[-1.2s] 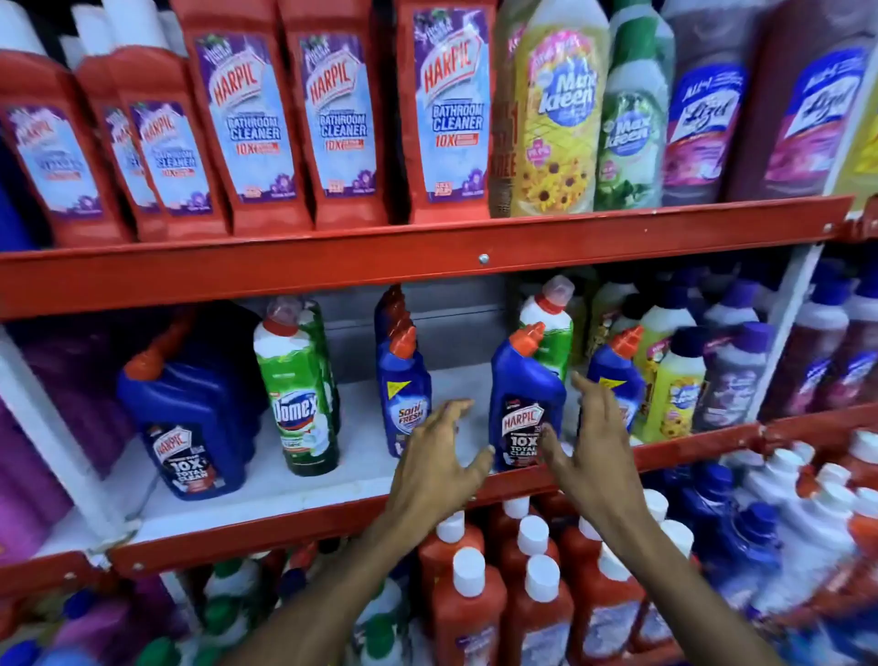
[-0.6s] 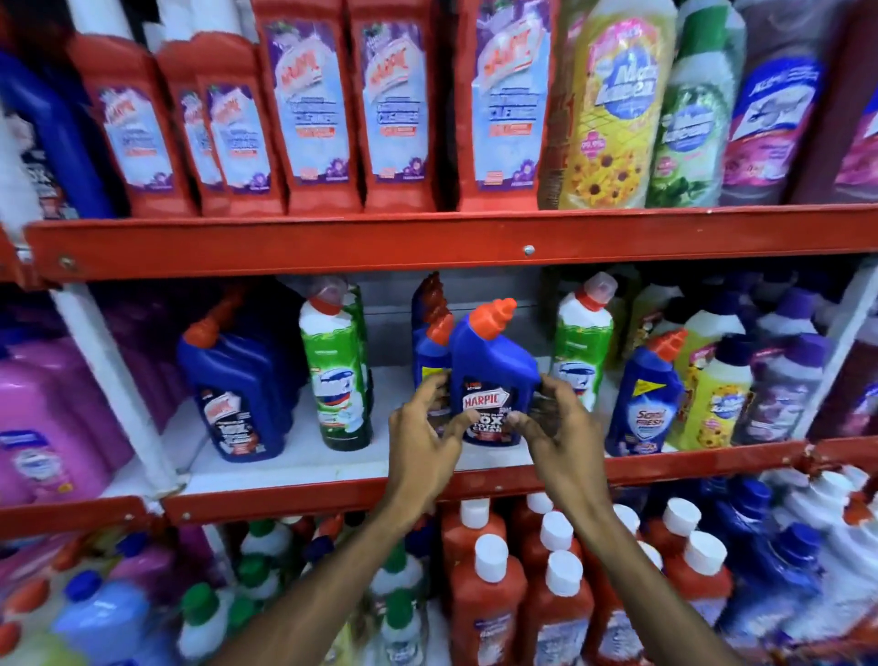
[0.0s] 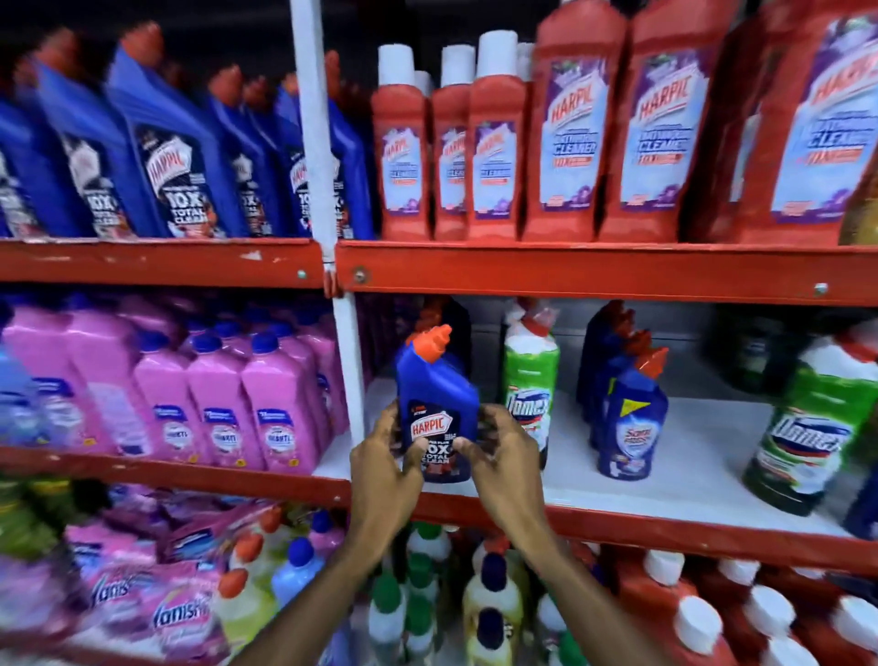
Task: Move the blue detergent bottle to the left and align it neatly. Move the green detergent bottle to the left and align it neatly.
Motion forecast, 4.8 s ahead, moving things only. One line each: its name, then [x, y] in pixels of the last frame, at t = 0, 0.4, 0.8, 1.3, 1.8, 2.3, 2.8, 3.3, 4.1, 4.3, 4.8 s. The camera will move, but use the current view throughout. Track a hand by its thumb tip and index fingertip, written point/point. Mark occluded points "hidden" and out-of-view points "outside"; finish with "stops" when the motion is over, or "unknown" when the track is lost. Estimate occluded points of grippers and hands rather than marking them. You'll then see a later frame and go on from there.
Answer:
blue Harpic bottle with orange cap: [438, 408] [424, 421] [418, 425] stops
green and white Domex bottle: [812, 419] [812, 419] [812, 419] [812, 419] [813, 412] [665, 403] [530, 402] [529, 410] stops
blue Sani Fresh bottle with orange cap: [867, 505] [867, 505] [867, 505] [867, 505] [867, 505] [867, 505] [867, 505] [867, 505] outside [870, 465] [649, 439]
left hand: [421, 440]/[412, 404] [406, 451]/[394, 413] [520, 475]/[509, 407] [711, 514]/[714, 441] [793, 470]/[770, 420] [661, 458]/[632, 409] [533, 461]/[511, 419] [619, 483]/[611, 418] outside [860, 499]/[850, 469] [642, 473]/[641, 444]
right hand: [458, 442]/[467, 412] [443, 451]/[453, 420] [574, 479]/[595, 411] [769, 506]/[814, 447] [828, 477]/[833, 446] [684, 468]/[689, 425] [551, 463]/[548, 433] [666, 492]/[685, 425] outside outside [686, 481]/[674, 449]

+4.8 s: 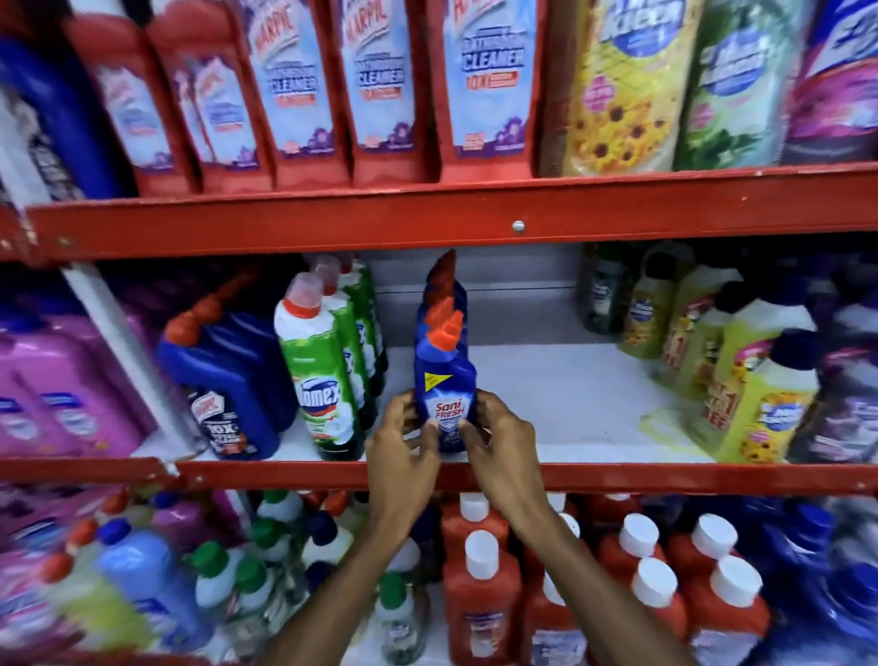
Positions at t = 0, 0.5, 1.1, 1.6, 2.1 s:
green and white Domex bottle: [318, 373] [318, 373] [318, 373] [327, 368] [343, 365]
blue Sani Fresh bottle with orange cap: [446, 389] [436, 392] [442, 391] [428, 393] [428, 393]
left hand: [430, 422]/[427, 394] [422, 428]/[407, 381] [416, 433]/[402, 381] [311, 428]/[313, 394] [324, 430]/[321, 396]
right hand: [469, 426]/[462, 396] [453, 433]/[481, 379] [461, 432]/[483, 386] [329, 435]/[339, 381] [358, 431]/[356, 390]

